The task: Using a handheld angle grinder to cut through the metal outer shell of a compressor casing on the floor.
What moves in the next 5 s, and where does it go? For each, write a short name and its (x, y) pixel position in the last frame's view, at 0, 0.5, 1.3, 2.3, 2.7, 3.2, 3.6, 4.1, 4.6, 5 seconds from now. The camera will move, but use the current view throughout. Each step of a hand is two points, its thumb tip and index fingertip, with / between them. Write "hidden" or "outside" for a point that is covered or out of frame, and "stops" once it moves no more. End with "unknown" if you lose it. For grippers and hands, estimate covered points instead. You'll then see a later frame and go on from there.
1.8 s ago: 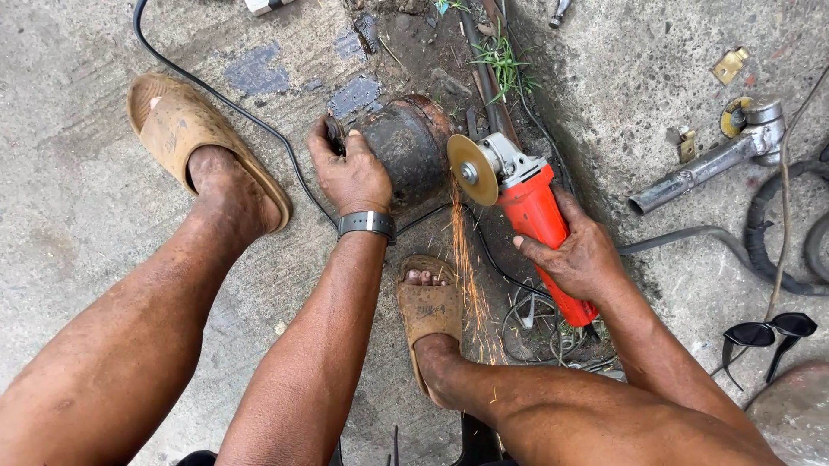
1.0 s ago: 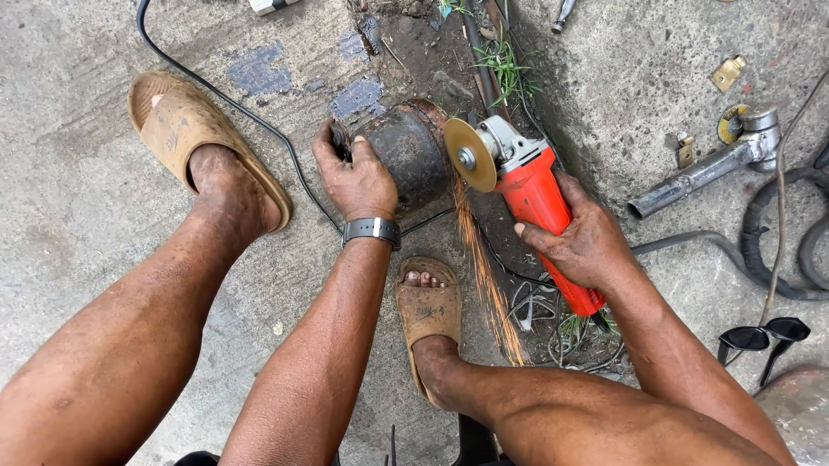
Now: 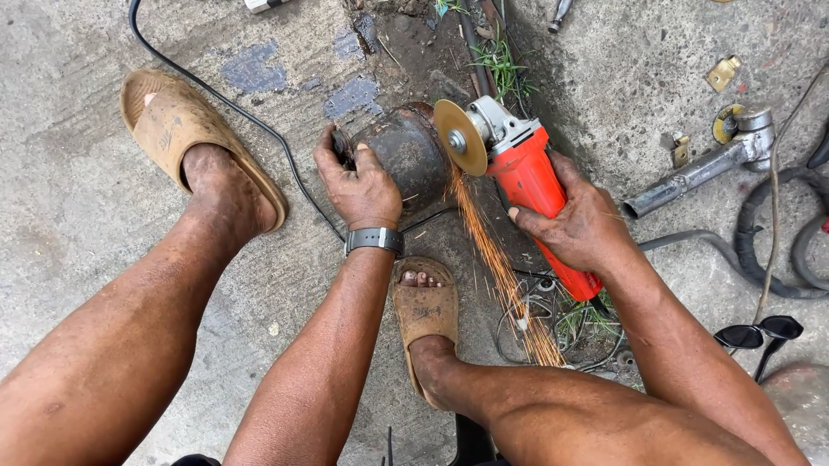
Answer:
red angle grinder: (528, 186) (537, 223) (536, 229) (534, 210) (535, 227) (534, 224) (533, 212) stops
right hand: (516, 218)/(542, 160) (521, 251)/(548, 200) (522, 257)/(548, 205) (522, 243)/(547, 186) (521, 256)/(547, 203) (521, 252)/(547, 199) (518, 239)/(544, 185) (521, 249)/(545, 195) stops

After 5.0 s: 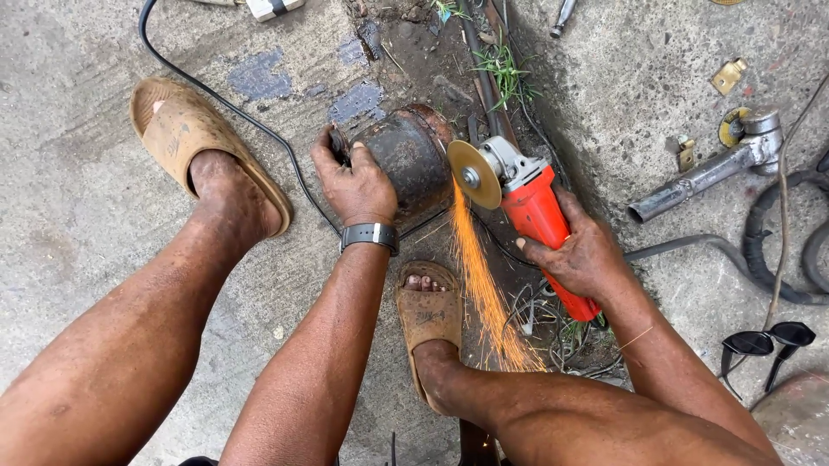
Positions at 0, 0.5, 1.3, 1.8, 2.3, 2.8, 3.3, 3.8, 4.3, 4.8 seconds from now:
red angle grinder: (535, 219) (534, 215) (534, 220) (533, 221) (533, 228) (537, 214) (536, 222) (535, 207) (534, 201) (537, 214)
right hand: (521, 250)/(546, 194) (519, 246)/(544, 190) (519, 249)/(545, 195) (521, 251)/(547, 196) (519, 259)/(541, 204) (523, 245)/(547, 191) (526, 252)/(550, 198) (523, 241)/(550, 179) (520, 233)/(548, 174) (524, 248)/(551, 189)

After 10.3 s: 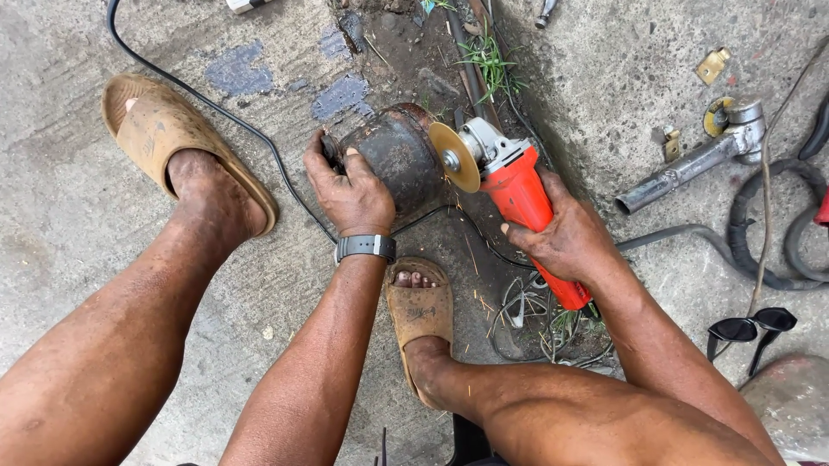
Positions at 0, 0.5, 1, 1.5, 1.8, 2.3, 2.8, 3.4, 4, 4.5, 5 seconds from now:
red angle grinder: (518, 201) (520, 189) (520, 194) (529, 198) (521, 210) (520, 215) (522, 211) (526, 238) (705, 176) (720, 206) (743, 274)
dark rusty compressor casing: (390, 158) (392, 159) (393, 161) (412, 173) (399, 164) (399, 163) (402, 164) (398, 153) (386, 110) stops
left hand: (349, 149)/(321, 126) (352, 152)/(323, 129) (353, 152)/(324, 129) (381, 163)/(357, 137) (361, 150)/(337, 124) (360, 146)/(335, 123) (366, 150)/(342, 125) (355, 126)/(335, 109) (625, 348)/(600, 240) (583, 297)/(593, 246) (544, 285)/(528, 238)
right hand: (501, 232)/(529, 177) (501, 222)/(529, 168) (503, 227)/(530, 172) (517, 232)/(534, 184) (506, 242)/(530, 194) (502, 246)/(529, 201) (505, 239)/(533, 192) (521, 267)/(538, 225) (687, 170)/(690, 165) (696, 200)/(687, 200) (729, 282)/(732, 269)

